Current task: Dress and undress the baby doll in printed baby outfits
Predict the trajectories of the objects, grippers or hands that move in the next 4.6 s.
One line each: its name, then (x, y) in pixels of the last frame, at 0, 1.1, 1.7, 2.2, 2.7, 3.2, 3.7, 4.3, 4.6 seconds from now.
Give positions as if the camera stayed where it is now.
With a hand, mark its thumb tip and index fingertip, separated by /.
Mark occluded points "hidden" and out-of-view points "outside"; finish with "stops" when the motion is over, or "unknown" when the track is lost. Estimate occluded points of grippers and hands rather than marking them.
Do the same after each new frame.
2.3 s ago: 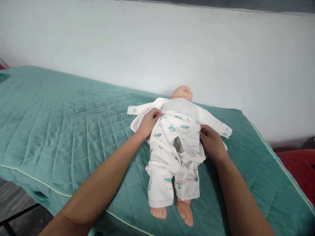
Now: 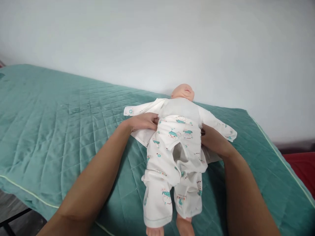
left hand: (159, 131)/(163, 127) (162, 131)/(168, 126) (164, 124)/(165, 126) (158, 124)/(157, 123) (157, 121)/(158, 117) (164, 114)/(165, 113) (170, 119)/(166, 119) (170, 108)/(166, 110) (171, 108)/(167, 109)
right hand: (194, 137)/(193, 134) (191, 134)/(187, 126) (192, 132)/(189, 124) (192, 132)/(189, 125) (194, 131)/(189, 124) (194, 131)/(190, 126) (202, 125)/(203, 122) (188, 126)/(194, 120) (191, 123)/(201, 130)

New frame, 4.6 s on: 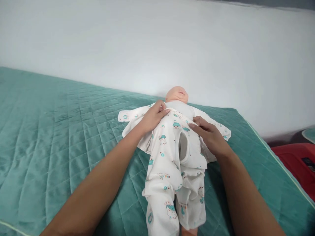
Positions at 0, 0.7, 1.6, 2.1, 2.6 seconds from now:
white printed baby pants: (175, 167) (176, 164) (177, 153) stops
left hand: (169, 110)/(165, 111) (167, 107)/(166, 107) (163, 103)/(167, 99) (163, 109)/(171, 103) (163, 111)/(169, 104)
right hand: (190, 124)/(200, 131) (191, 111)/(194, 117) (188, 104)/(187, 106) (188, 109)/(181, 105) (189, 111)/(183, 107)

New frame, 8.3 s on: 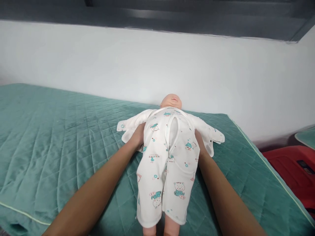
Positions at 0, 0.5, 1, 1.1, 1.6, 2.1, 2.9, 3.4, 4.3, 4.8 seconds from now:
white printed baby pants: (168, 163) (169, 163) (169, 160) (169, 160) (168, 159) (167, 156) (166, 158) (165, 159) (166, 156) (170, 163)
right hand: (183, 130)/(182, 132) (188, 131)/(188, 134) (184, 132)/(184, 135) (183, 131)/(184, 134) (179, 130)/(179, 128) (181, 131)/(179, 124) (184, 119)/(183, 120) (182, 118)/(181, 122) (185, 203)/(189, 189) (192, 232)/(185, 232)

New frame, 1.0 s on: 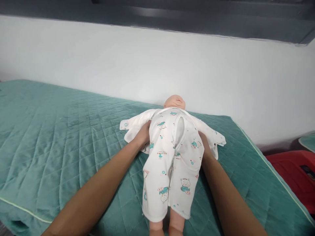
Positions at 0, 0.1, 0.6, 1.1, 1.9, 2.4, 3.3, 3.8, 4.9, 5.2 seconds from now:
white printed baby pants: (173, 161) (173, 161) (172, 160) (170, 158) (169, 159) (168, 160) (171, 157) (175, 165) (172, 175) (172, 169)
right hand: (188, 134)/(189, 136) (187, 133)/(188, 136) (184, 132)/(184, 129) (186, 132)/(183, 125) (188, 120)/(187, 121) (186, 119)/(185, 123) (189, 206)/(193, 192) outside outside/(191, 235) (193, 234)/(189, 221)

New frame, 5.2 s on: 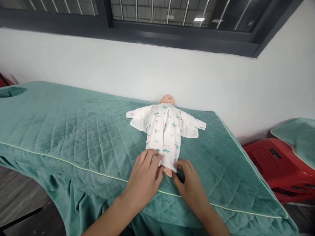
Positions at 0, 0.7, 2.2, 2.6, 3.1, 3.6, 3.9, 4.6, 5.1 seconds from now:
white printed baby pants: (164, 135) (165, 136) (165, 140) (166, 138) (166, 139) (165, 139) (164, 139) (164, 146) (164, 146)
left hand: (159, 166)/(163, 159) (156, 172)/(165, 166) (155, 132)/(159, 128) (159, 135)/(162, 130) (161, 134)/(161, 135) (150, 136)/(149, 139) (148, 132)/(146, 137) (137, 123)/(133, 126) (159, 116)/(160, 119)
right hand: (176, 173)/(174, 166) (179, 176)/(177, 177) (174, 136)/(169, 131) (171, 138)/(167, 132) (173, 137)/(176, 139) (181, 139)/(181, 142) (180, 139)/(180, 144) (196, 129)/(199, 134) (171, 126)/(173, 130)

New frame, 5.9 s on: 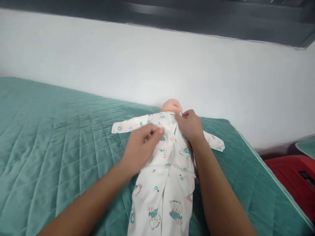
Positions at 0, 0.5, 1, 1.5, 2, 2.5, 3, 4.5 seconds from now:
left hand: (163, 129)/(161, 139) (171, 112)/(170, 114) (173, 112)/(173, 112) (174, 113)/(173, 111) (172, 119)/(172, 110) (171, 119)/(172, 111) (169, 115)/(175, 113) (166, 118)/(174, 116)
right hand: (177, 114)/(182, 116) (181, 114)/(181, 118) (178, 113)/(175, 111) (173, 116)/(174, 115) (172, 119)/(173, 114) (172, 119)/(174, 114) (174, 118)/(175, 115) (176, 125)/(170, 119)

